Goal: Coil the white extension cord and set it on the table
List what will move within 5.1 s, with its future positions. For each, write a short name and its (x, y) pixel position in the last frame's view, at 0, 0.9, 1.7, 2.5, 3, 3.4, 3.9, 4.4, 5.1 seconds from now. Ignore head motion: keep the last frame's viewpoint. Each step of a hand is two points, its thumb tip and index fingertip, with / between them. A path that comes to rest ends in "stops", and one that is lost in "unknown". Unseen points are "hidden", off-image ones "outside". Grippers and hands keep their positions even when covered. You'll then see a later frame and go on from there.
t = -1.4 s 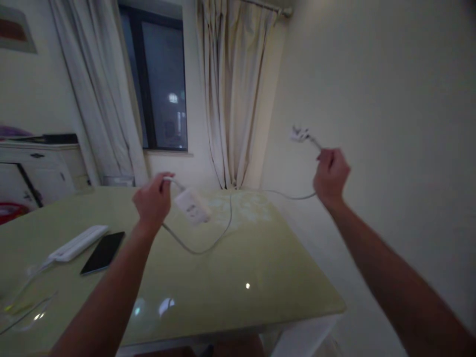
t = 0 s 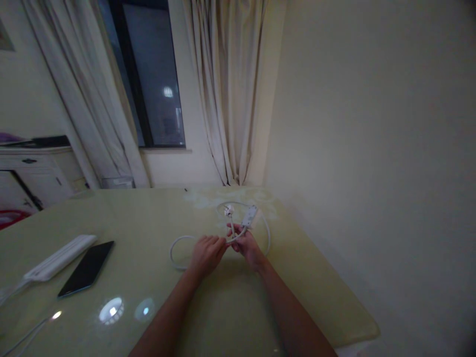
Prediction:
white extension cord with small socket block: (249, 216) (250, 216) (246, 213) (239, 216) (236, 216) (239, 221) (229, 231) (211, 279) (207, 283)
left hand: (228, 246)/(226, 248) (183, 231)/(188, 222) (196, 251)/(210, 242) (234, 258)/(238, 252) (236, 255)/(234, 235) (235, 250)/(234, 245) (215, 240)/(213, 237) (202, 231)/(202, 233) unknown
right hand: (236, 237)/(229, 227) (241, 224)/(238, 229) (243, 226)/(242, 231) (233, 231)/(233, 233) (231, 232)/(229, 233) (241, 224)/(236, 235) (224, 242)/(228, 223) (220, 261)/(218, 258) (214, 258)/(208, 255)

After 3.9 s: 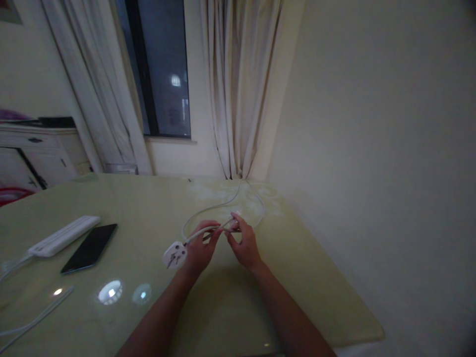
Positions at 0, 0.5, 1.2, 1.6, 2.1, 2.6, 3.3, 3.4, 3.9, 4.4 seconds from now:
white extension cord with small socket block: (233, 222) (214, 267) (210, 271) (244, 269) (345, 194) outside (221, 212) (218, 215) (215, 210) (208, 217)
left hand: (220, 229)/(218, 227) (206, 219)/(206, 222) unknown
right hand: (228, 233)/(232, 214) (223, 250)/(221, 247) (217, 248)/(211, 244) (235, 247)/(230, 245) unknown

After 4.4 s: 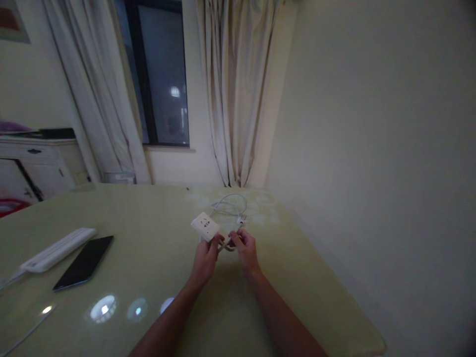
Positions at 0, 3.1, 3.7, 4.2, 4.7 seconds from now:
white extension cord with small socket block: (206, 226) (238, 222) (240, 229) (237, 225) (244, 222)
left hand: (219, 233)/(223, 239) (215, 238)/(214, 235) (210, 238)/(213, 231) (210, 236)/(212, 229) (184, 228)/(188, 232)
right hand: (232, 230)/(232, 238) (215, 232)/(217, 240) (217, 236)/(214, 233) (220, 232)/(224, 227) (227, 225)/(230, 227)

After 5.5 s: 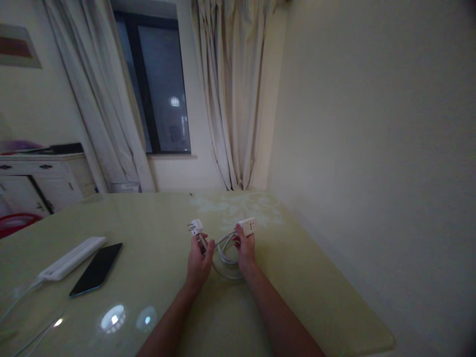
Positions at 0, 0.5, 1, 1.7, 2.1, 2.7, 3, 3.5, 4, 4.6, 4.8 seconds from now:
white extension cord with small socket block: (246, 227) (247, 225) (231, 233) (201, 269) (200, 288) (204, 283) (201, 281) (226, 250) outside (206, 241) (201, 250)
left hand: (213, 241)/(207, 238) (211, 239)/(204, 239) (197, 231)/(194, 237) (180, 229)/(184, 239) (197, 230)/(202, 232) (188, 229)/(196, 236) (191, 233)/(196, 236) (206, 236)/(206, 237) (153, 232)/(153, 232) (190, 238)/(193, 237) (175, 249)/(182, 244)

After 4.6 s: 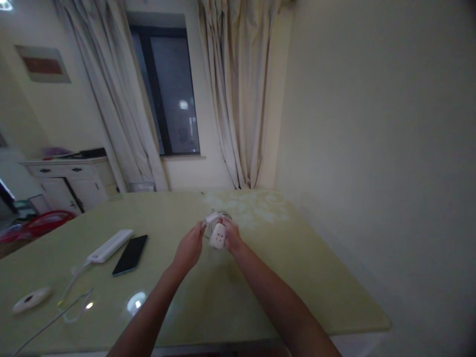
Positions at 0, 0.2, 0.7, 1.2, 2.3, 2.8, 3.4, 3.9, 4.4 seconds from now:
white extension cord with small socket block: (218, 234) (213, 242) (209, 231) (183, 228) (181, 232) (185, 230) (246, 255) (240, 258) (230, 265)
left hand: (204, 231)/(207, 230) (191, 240)/(197, 237) (225, 236)/(221, 231) (191, 235)/(190, 221) (206, 232)/(201, 218) (203, 228)/(188, 226) (251, 274)/(252, 250) (228, 237)/(227, 230) (222, 232)/(227, 229)
right hand: (218, 217)/(215, 222) (213, 230)/(213, 229) (232, 237)/(230, 237) (233, 239)/(230, 238) (227, 253)/(225, 236) (227, 250)/(227, 234) (249, 238)/(253, 233) (251, 232)/(254, 232) (249, 228)/(249, 230)

